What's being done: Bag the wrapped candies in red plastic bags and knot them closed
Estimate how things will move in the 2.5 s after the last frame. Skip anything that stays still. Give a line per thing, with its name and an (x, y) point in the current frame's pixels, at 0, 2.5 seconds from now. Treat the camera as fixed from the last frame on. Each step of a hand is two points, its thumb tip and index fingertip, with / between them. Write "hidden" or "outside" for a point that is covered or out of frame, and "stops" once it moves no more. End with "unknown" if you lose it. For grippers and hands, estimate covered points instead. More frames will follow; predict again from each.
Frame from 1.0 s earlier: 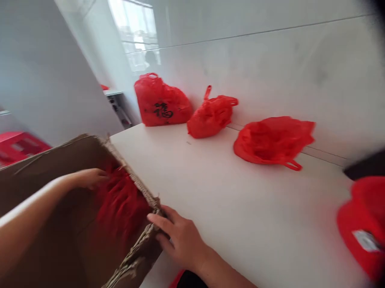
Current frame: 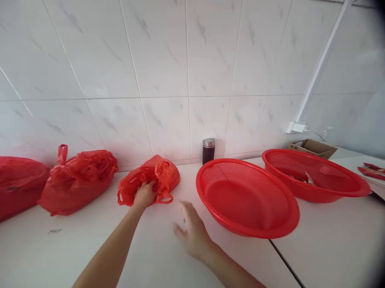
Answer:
crumpled bunch of red plastic bags: (158, 178) (176, 168)
left hand: (158, 187)/(155, 181) (185, 160)/(184, 154)
right hand: (177, 223)/(177, 201) (192, 244)/(191, 237)

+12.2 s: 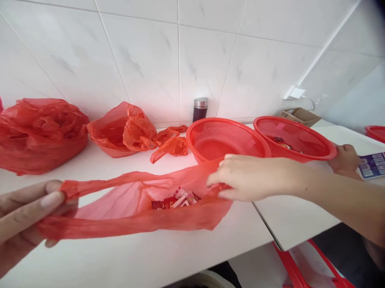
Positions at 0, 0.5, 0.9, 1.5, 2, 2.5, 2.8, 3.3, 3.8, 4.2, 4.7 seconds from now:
red plastic bag for candies: (159, 208) (138, 222) (145, 214) (126, 215) (157, 204) (142, 211) (151, 194) (161, 194) (163, 186) (154, 192) (165, 197)
right hand: (223, 192)/(222, 198) (228, 132)/(211, 139) (124, 113)/(106, 108) (152, 174)/(150, 162) (143, 163)/(140, 168) (184, 188)/(189, 203) (166, 188)/(178, 183) (183, 184)/(187, 182) (185, 181)/(182, 181) (167, 200)/(163, 198) (172, 186)/(175, 188)

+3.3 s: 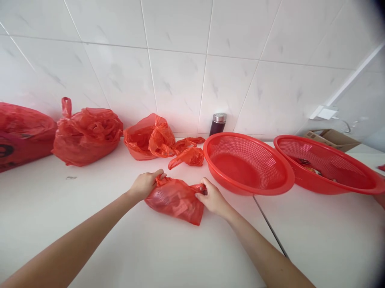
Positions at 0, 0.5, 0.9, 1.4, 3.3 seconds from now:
red plastic bag for candies: (176, 200) (177, 193) (169, 197) (178, 204) outside
left hand: (162, 178)/(160, 182) (168, 178)/(165, 177) (171, 171)/(165, 177) (175, 175)/(177, 178) outside
right hand: (197, 194)/(201, 192) (199, 191)/(196, 191) (181, 207)/(177, 204) (187, 194)/(190, 197) (196, 192)/(196, 195)

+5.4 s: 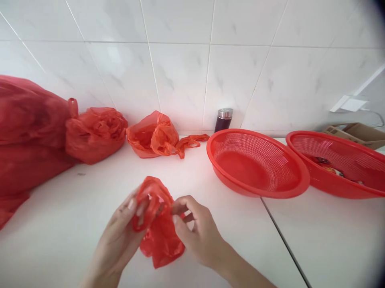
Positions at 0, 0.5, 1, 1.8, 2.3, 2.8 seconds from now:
empty red plastic bag: (160, 224) (174, 217) (184, 207) (174, 206) (171, 223) (166, 213)
left hand: (137, 199)/(144, 197) (134, 202)/(140, 186) (190, 216)/(183, 184) (132, 195)/(131, 193) (164, 201)/(160, 214) (117, 142)/(85, 130)
right hand: (177, 217)/(172, 210) (183, 204)/(177, 197) (184, 203)/(182, 188) (212, 183)/(216, 184) (198, 196)/(189, 189) (192, 212)/(186, 215)

